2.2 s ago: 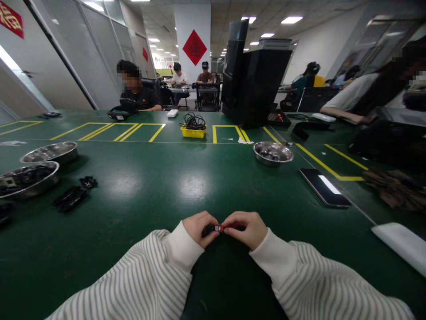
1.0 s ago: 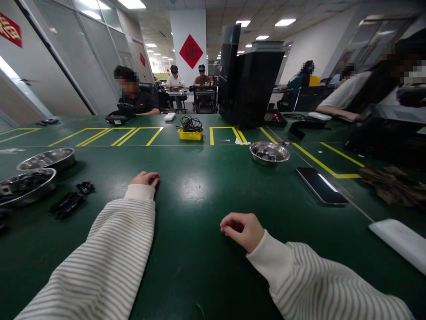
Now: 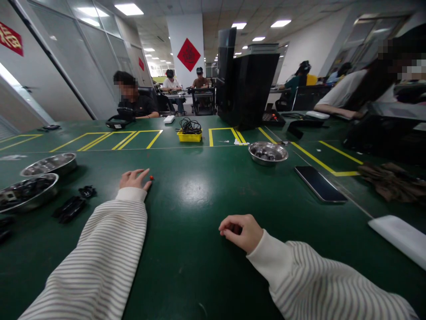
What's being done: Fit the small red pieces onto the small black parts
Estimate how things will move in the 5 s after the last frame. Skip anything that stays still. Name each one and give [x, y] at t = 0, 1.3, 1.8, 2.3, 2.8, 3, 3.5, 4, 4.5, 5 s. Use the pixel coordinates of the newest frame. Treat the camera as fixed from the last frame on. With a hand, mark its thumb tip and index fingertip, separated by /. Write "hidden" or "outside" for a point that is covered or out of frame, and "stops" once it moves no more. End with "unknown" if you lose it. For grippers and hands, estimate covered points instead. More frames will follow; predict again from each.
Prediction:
small red piece: [152, 178] [224, 225] [224, 225] [225, 228] [225, 225] [225, 227] [224, 231] [223, 229] stops
small black and silver part: hidden [128, 186] [137, 189] [182, 196] [209, 228] [211, 230] stops
left hand: [149, 180]/[146, 171] [170, 186]/[167, 178] [139, 186]/[139, 185] [182, 199]/[183, 194] [207, 229]/[210, 221] [210, 231]/[211, 227] [213, 234]/[214, 230] stops
right hand: [225, 231]/[219, 233] [229, 225]/[223, 223] [224, 230]/[222, 227] [224, 232]/[223, 228] [225, 230]/[222, 227] [223, 233]/[221, 229] [222, 235]/[216, 229] [222, 235]/[218, 231] stops

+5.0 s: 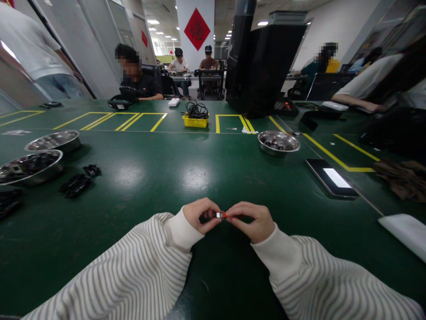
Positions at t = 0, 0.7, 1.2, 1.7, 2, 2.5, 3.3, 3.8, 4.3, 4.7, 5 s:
small red piece: [224, 214] hidden hidden [139, 163] [139, 163] [141, 163] hidden hidden hidden hidden [227, 227]
small black and silver part: [218, 214] [138, 164] [134, 165] [127, 165] [126, 167] [125, 168] [124, 169] [142, 167] [153, 168] stops
left hand: [220, 219]/[219, 215] [147, 161]/[144, 156] [141, 165]/[137, 162] [133, 164]/[127, 158] [129, 167]/[125, 163] [144, 165]/[141, 163] [147, 169]/[150, 167] [145, 169]/[142, 164] [170, 175]/[166, 164] [218, 219]/[220, 192] [221, 216]/[227, 190]
right hand: [229, 218]/[225, 218] [231, 217]/[222, 212] [230, 218]/[222, 218] [230, 219]/[222, 220] [230, 220]/[222, 221] [230, 220]/[222, 222] [230, 221]/[222, 222] [230, 221]/[222, 223] [229, 221]/[222, 223] [238, 207]/[230, 207] [245, 198]/[239, 198]

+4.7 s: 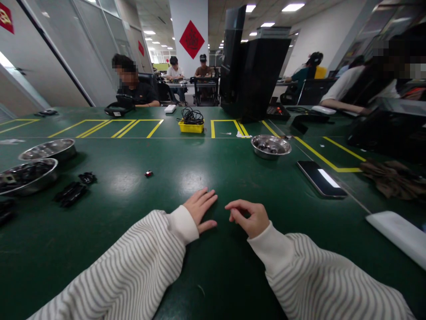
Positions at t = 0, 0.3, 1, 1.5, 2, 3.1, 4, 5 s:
small red piece: hidden [222, 230] [223, 225] [225, 221] [224, 220] [222, 218] stops
small black and silver part: [148, 174] [148, 174] [151, 173] [176, 185] [213, 223] [213, 220] stops
left hand: [214, 223]/[215, 196] [215, 220]/[221, 193] [153, 176]/[147, 169] [177, 187]/[177, 184] [212, 226]/[214, 222] [215, 223]/[215, 221] stops
right hand: [232, 209]/[225, 210] [239, 201]/[233, 201] [224, 229]/[223, 224] [226, 225]/[226, 222] [228, 223]/[220, 218] [224, 224]/[219, 217] [224, 222]/[220, 221] [224, 222]/[219, 224]

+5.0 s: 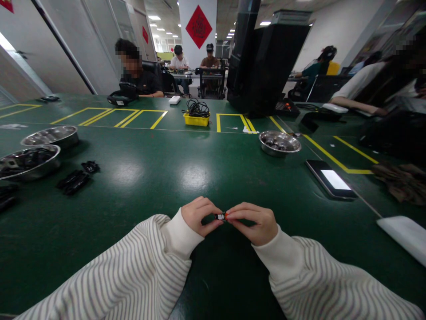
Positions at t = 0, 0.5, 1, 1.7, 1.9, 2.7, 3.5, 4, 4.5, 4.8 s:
small red piece: [227, 215] [226, 216] [226, 217] [226, 219] [226, 218] [152, 157] [148, 159] [148, 159] [162, 164] [216, 201]
small black and silver part: [220, 216] [220, 218] [220, 217] [219, 218] [219, 218] [146, 164] [137, 160] [133, 163] stops
left hand: [222, 220]/[222, 215] [222, 220]/[223, 216] [222, 221]/[223, 216] [220, 221]/[224, 213] [221, 221]/[225, 213] [156, 159]/[155, 154] [145, 160]/[139, 152] [143, 161]/[137, 154] [162, 165]/[162, 162] [214, 203]/[215, 199]
right hand: [231, 219]/[226, 220] [231, 220]/[225, 223] [228, 220]/[226, 218] [230, 222]/[227, 219] [230, 222]/[228, 220] [231, 213]/[228, 213] [229, 219]/[226, 220] [228, 220]/[225, 221] [230, 218]/[225, 219] [236, 207]/[232, 208]

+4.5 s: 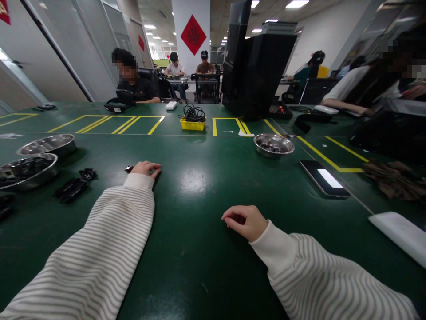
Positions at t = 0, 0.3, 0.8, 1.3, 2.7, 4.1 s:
small red piece: [159, 169] [213, 204] [222, 221] stops
small black and silver part: [129, 169] [129, 169] [129, 169] [130, 169] [214, 221] [216, 221]
left hand: [160, 170]/[159, 167] [212, 206]/[212, 202] [215, 216]/[215, 202] [131, 169]/[128, 165] [212, 226]/[214, 219] [216, 225]/[218, 221]
right hand: [227, 220]/[223, 221] [232, 209]/[229, 210] [232, 211]/[228, 213] [231, 213]/[227, 215] [225, 226]/[222, 222] [224, 227]/[222, 223]

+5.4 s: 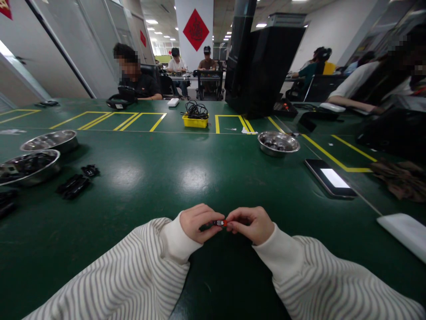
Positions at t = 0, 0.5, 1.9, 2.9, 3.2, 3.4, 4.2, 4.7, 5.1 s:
small red piece: [225, 223] [225, 226] hidden [141, 166] [175, 178] [214, 206] [230, 224] stops
small black and silver part: [219, 223] [219, 225] [135, 167] [134, 170] [129, 169] [129, 169] [129, 169] [135, 169] [157, 167]
left hand: [221, 225]/[225, 218] [224, 227]/[227, 220] [143, 167]/[138, 163] [143, 167]/[141, 164] [174, 180]/[174, 178] [211, 208]/[213, 207] [172, 175]/[168, 167] [136, 169]/[134, 165] [156, 171]/[156, 164]
right hand: [228, 225]/[225, 223] [227, 226]/[226, 224] [230, 220]/[227, 221] [230, 222]/[226, 223] [229, 222]/[227, 222] [231, 218]/[228, 218] [235, 213]/[231, 213] [233, 214]/[229, 216] [233, 215]/[229, 216]

